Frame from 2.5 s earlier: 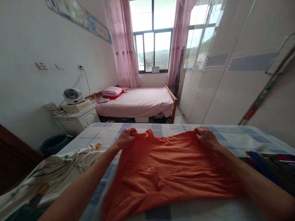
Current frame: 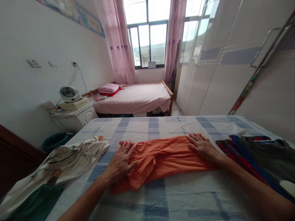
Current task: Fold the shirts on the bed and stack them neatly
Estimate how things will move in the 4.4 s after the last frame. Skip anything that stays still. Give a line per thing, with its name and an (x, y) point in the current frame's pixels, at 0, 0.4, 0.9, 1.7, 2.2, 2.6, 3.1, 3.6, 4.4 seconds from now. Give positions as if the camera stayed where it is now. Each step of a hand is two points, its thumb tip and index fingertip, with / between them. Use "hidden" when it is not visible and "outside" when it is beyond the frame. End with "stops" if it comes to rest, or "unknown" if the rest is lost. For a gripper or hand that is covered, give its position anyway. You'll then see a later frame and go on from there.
orange T-shirt: (166, 158) (162, 157) (165, 158) (201, 150) (194, 151) (193, 155) (192, 154) (206, 157) outside
left hand: (138, 160)/(136, 145) (126, 155)/(124, 148) (125, 158)/(122, 168) (201, 132)/(200, 130) (193, 172)/(190, 153) (188, 157)/(182, 142) (178, 153)/(173, 143) (213, 177)/(206, 154) (170, 176)/(176, 171)
right hand: (190, 142)/(188, 134) (188, 144)/(187, 133) (158, 162)/(156, 149) (208, 136)/(192, 136) (213, 139)/(211, 132) (188, 150)/(183, 140) (208, 144)/(203, 140) (212, 170)/(200, 153) outside

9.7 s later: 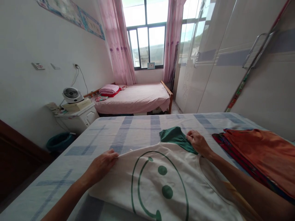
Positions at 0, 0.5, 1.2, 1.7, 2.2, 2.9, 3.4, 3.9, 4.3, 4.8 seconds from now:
white smiley-face T-shirt with green and yellow sleeves: (159, 181) (159, 180) (158, 139) (159, 133) (157, 157) (156, 156) (156, 156) (156, 157) (156, 156) (156, 152)
left hand: (118, 158)/(118, 164) (108, 165)/(110, 169) (129, 153)/(133, 144) (123, 138)/(125, 137) (112, 162)/(114, 162) (126, 127)/(125, 128) (123, 135)/(121, 130) (116, 143)/(117, 142) (123, 135)/(121, 139) (118, 126)/(118, 123)
right hand: (187, 136)/(188, 138) (188, 140)/(189, 142) (196, 140)/(192, 134) (212, 140)/(208, 138) unknown

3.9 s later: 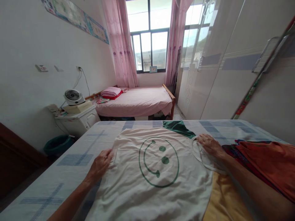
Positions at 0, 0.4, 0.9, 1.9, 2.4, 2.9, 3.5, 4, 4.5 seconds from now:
white smiley-face T-shirt with green and yellow sleeves: (158, 169) (158, 168) (158, 164) (162, 151) (160, 153) (162, 155) (162, 156) (164, 160) (163, 158)
left hand: (114, 153)/(115, 151) (121, 143)/(119, 148) (117, 134)/(117, 130) (112, 164)/(114, 159) (114, 162)/(115, 157) (108, 166)/(112, 163) (137, 178)/(141, 159) (130, 132)/(135, 130) (132, 126)/(134, 126)

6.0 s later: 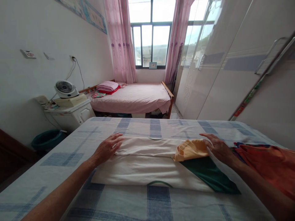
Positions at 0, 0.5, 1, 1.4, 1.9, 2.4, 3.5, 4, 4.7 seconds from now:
white smiley-face T-shirt with green and yellow sleeves: (161, 163) (160, 162) (158, 162) (155, 162) (157, 162) (154, 163) (170, 162) (196, 164) (187, 163)
left hand: (120, 144)/(124, 140) (144, 149)/(145, 146) (174, 147)/(176, 148) (185, 164)/(185, 150) (176, 173)/(173, 155) (112, 157)/(110, 156) (152, 132)/(151, 131) (179, 158)/(180, 152) (172, 172)/(174, 159)
right hand: (205, 141)/(200, 137) (195, 144)/(194, 143) (203, 144)/(202, 145) (194, 156)/(189, 144) (209, 154)/(209, 153) (189, 152)/(187, 142) (186, 143)/(177, 139) (207, 147)/(196, 152) (182, 152)/(180, 142)

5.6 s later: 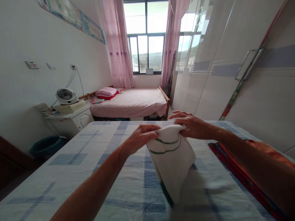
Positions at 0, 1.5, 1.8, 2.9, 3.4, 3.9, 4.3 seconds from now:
white smiley-face T-shirt with green and yellow sleeves: (171, 157) (152, 150) (154, 154) (154, 149) (221, 113) (264, 167) (267, 169)
left hand: (159, 136)/(164, 136) (159, 183)/(165, 168) (159, 190)/(166, 174) (151, 169)/(156, 159) (149, 166)/(152, 162) (149, 168)/(151, 165) (149, 167)/(151, 164)
right hand: (180, 133)/(174, 130) (162, 159)/(158, 150) (151, 146)/(148, 138) (163, 149)/(163, 148) (251, 105)/(248, 104) outside outside

